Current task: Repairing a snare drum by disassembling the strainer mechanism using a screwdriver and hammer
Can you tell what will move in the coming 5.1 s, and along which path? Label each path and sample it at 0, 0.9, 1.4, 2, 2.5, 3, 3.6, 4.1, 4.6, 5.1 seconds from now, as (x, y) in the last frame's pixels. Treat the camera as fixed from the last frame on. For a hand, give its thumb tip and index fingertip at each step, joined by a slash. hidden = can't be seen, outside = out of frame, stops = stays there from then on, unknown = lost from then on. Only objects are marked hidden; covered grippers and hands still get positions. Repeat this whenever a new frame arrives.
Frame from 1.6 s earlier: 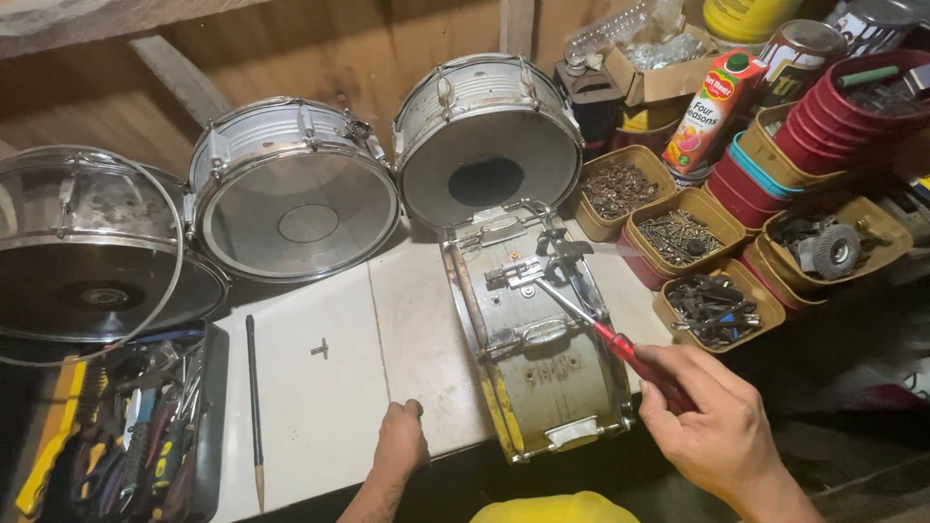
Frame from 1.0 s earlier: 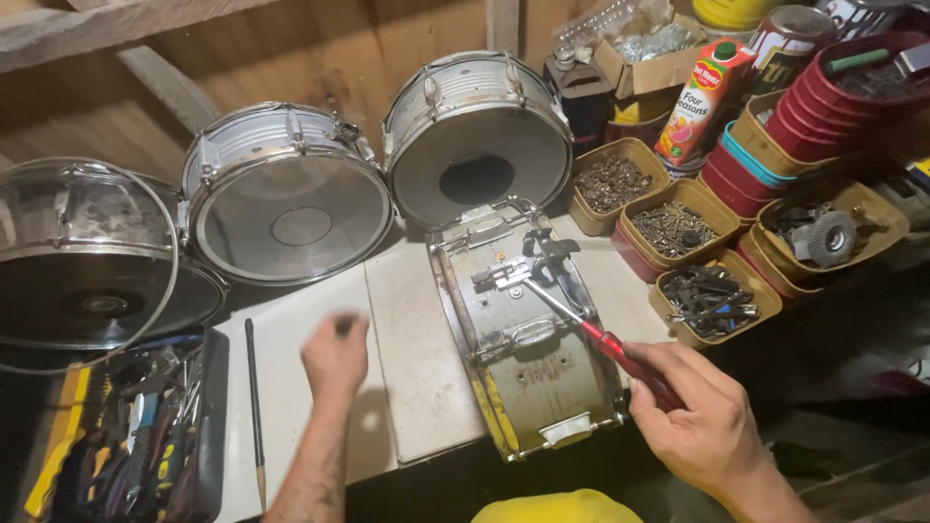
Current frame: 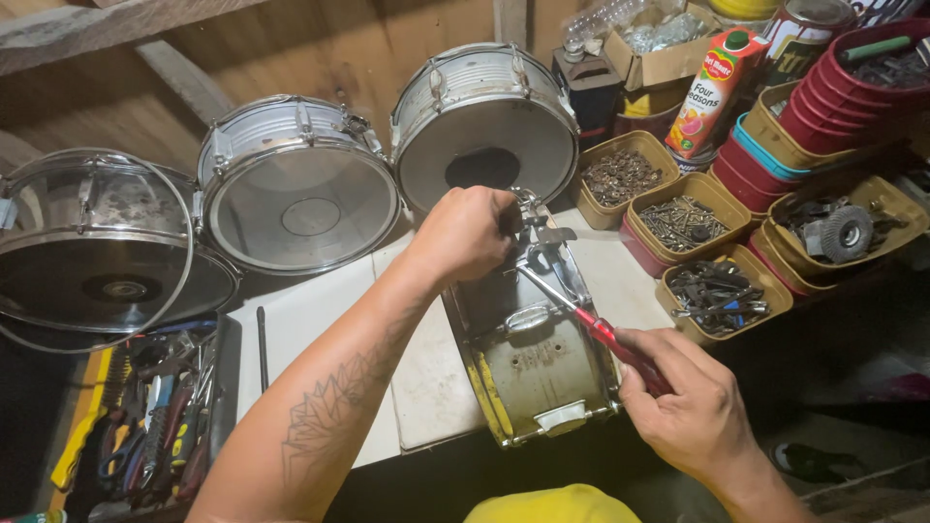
left hand: (498, 241)/(503, 241) (505, 259)/(500, 257) (481, 250)/(490, 243) (482, 269)/(472, 269) (580, 253)/(556, 221) (562, 240)/(570, 226) (553, 227)/(561, 229) (556, 238)/(555, 235) (554, 223)/(562, 211) (610, 237)/(574, 223)

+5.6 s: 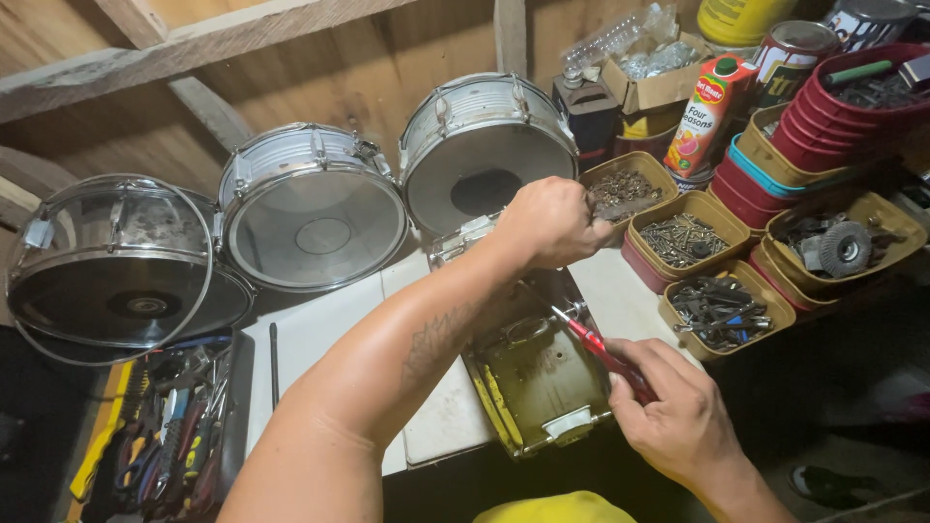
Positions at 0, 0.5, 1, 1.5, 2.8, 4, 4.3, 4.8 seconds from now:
worn silver snare drum: (525, 338) (519, 341) (523, 340) (524, 342) (522, 344) (510, 337) (513, 315) (510, 316)
translucent plastic snare strap: (625, 209) (605, 203) (602, 200) (602, 201) (590, 186) (559, 183) (573, 162) (571, 163)
left hand: (603, 224)/(565, 237) (608, 217)/(563, 240) (603, 217)/(567, 244) (602, 219)/(568, 238) (569, 207)/(533, 230) (525, 210)/(503, 236) (541, 192)/(521, 221) (544, 193)/(522, 219)
right hand: (622, 376)/(607, 346) (618, 379)/(603, 350) (622, 377)/(611, 349) (623, 385)/(609, 354) (625, 390)/(613, 361) (603, 382)/(595, 352) (615, 366)/(607, 338) (614, 357)/(601, 331)

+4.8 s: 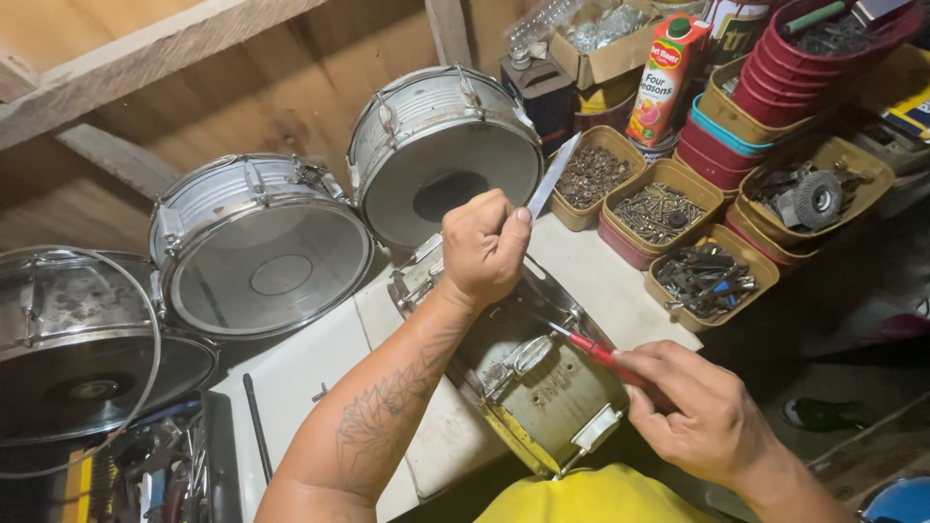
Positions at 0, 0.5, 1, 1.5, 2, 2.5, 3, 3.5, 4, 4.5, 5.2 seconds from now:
red-handled screwdriver: (597, 353) (597, 349) (595, 349) (595, 352) (601, 372) (602, 360) (600, 354) (602, 355) (602, 355) (603, 355) (598, 345)
translucent plastic snare strap: (552, 176) (568, 213) hidden hidden hidden hidden hidden hidden hidden hidden (578, 274)
left hand: (523, 208)/(503, 240) (557, 214)/(539, 234) (568, 257)/(532, 242) (493, 319)/(451, 281) (507, 319)/(487, 290) (493, 318)/(486, 289) (492, 315)/(486, 290) (495, 305)/(489, 293) (493, 312)/(491, 292) (483, 319)/(467, 281) (639, 385)/(646, 362)
right hand: (632, 381)/(614, 356) (630, 380)/(616, 355) (630, 377)/(617, 353) (630, 386)/(616, 355) (635, 413)/(618, 378) (642, 397)/(621, 367) (642, 388)/(623, 361) (644, 389)/(625, 362) (644, 388)/(624, 361) (644, 387)/(625, 360) (659, 402)/(672, 352)

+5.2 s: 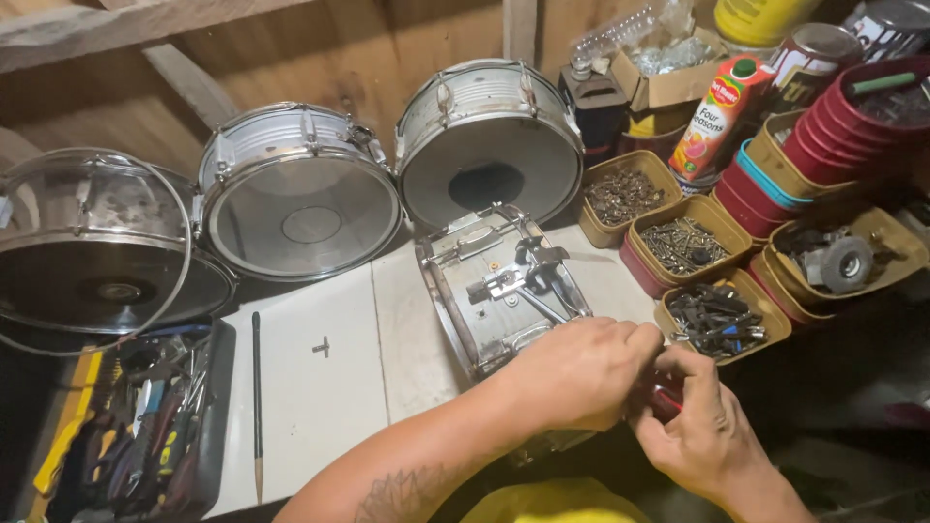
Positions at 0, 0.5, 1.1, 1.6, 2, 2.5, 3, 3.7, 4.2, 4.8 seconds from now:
worn silver snare drum: (514, 320) (515, 322) (498, 338) (490, 345) (489, 344) (491, 349) (489, 338) (485, 324) (489, 321) (496, 319)
red-handled screwdriver: (594, 341) (593, 369) (539, 389) (520, 397) (518, 408) (490, 423) (451, 394) (443, 370) (440, 370) (440, 358)
left hand: (626, 382)/(637, 362) (615, 392)/(575, 365) (550, 438)/(564, 412) (535, 441)/(545, 423) (525, 459)/(542, 441) (476, 474)/(501, 450) (437, 433)/(453, 427) (433, 402)/(434, 380) (425, 401)/(429, 383) (425, 385)/(427, 368)
right hand: (640, 409)/(663, 364) (621, 427)/(640, 385) (575, 489)/(573, 439) (542, 311)/(527, 264) (539, 328)/(523, 279) (523, 364)/(524, 311) (520, 385)/(520, 315) (516, 359)/(523, 288) (515, 357)/(519, 291) (520, 350)/(527, 285)

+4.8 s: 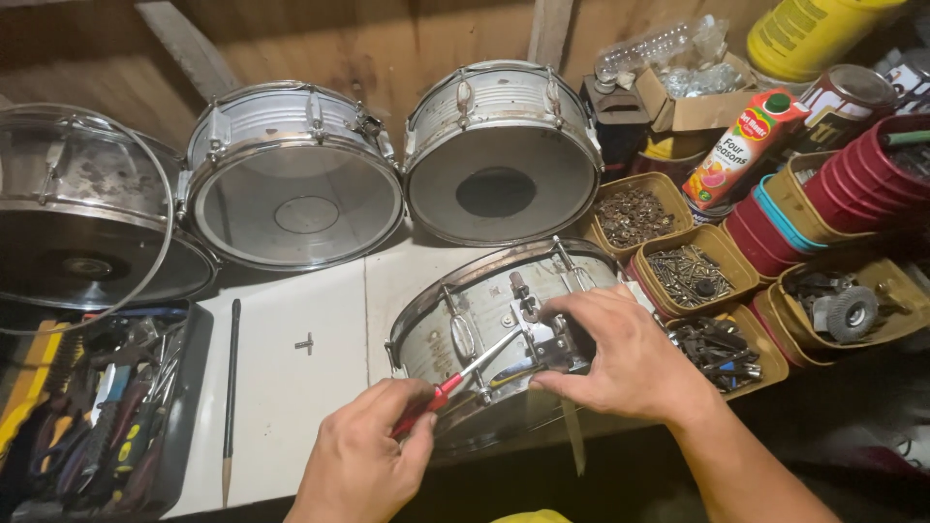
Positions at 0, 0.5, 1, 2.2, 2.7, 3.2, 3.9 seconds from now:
translucent plastic snare strap: (574, 439) (574, 439) (574, 439) (574, 439) (574, 439) (589, 450) (581, 438)
left hand: (427, 417)/(431, 398) (426, 410)/(430, 392) (427, 404)/(432, 387) (433, 398)/(439, 371) (436, 398)/(445, 376) stops
right hand: (532, 386)/(546, 316) (534, 386)/(545, 314) (533, 382)/(541, 305) (537, 385)/(552, 305) (560, 385)/(569, 302) (586, 388)/(575, 339) (571, 378)/(568, 313)

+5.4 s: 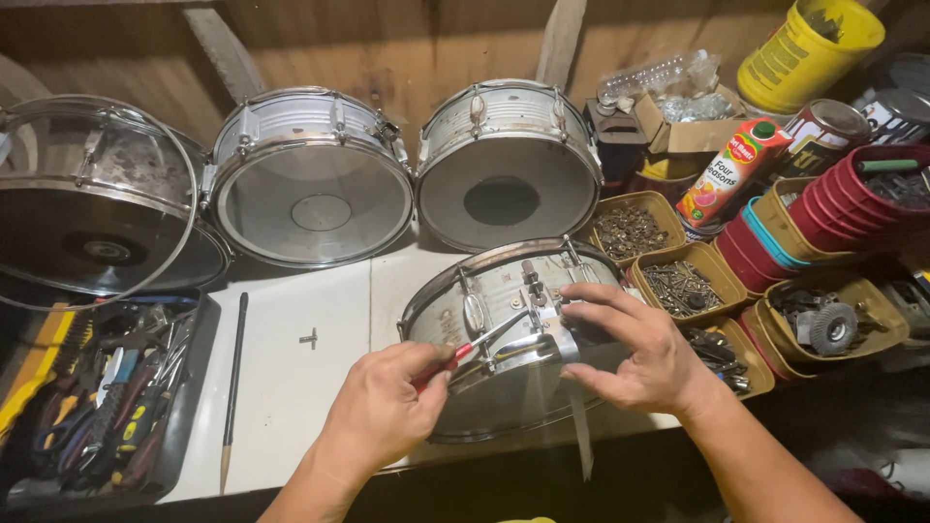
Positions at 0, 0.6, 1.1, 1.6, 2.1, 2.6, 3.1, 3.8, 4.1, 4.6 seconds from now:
worn silver snare drum: (517, 338) (517, 339) (514, 336) (503, 313) (501, 292) (502, 288) (501, 288) (499, 292) (496, 292) (503, 302)
red-handled screwdriver: (458, 356) (458, 354) (458, 351) (456, 353) (455, 376) (455, 374) (455, 364) (457, 354) stops
translucent plastic snare strap: (578, 414) (590, 414) (593, 410) (582, 379) (564, 341) (563, 338) (564, 333) (553, 326) (594, 328) (597, 341)
left hand: (443, 375)/(453, 356) (443, 374)/(453, 355) (442, 372)/(453, 356) (444, 372)/(453, 356) (443, 397)/(453, 382) (441, 395)/(451, 377) (441, 380)/(450, 366) (446, 366)/(449, 356) stops
right hand: (562, 371)/(566, 313) (568, 330)/(556, 301) (567, 325)/(549, 298) (564, 334)/(546, 293) (559, 337)/(544, 295) (561, 332)/(542, 293) (553, 336)/(551, 289) (543, 268)/(552, 303) (545, 271)/(552, 289) (549, 279)/(556, 292)

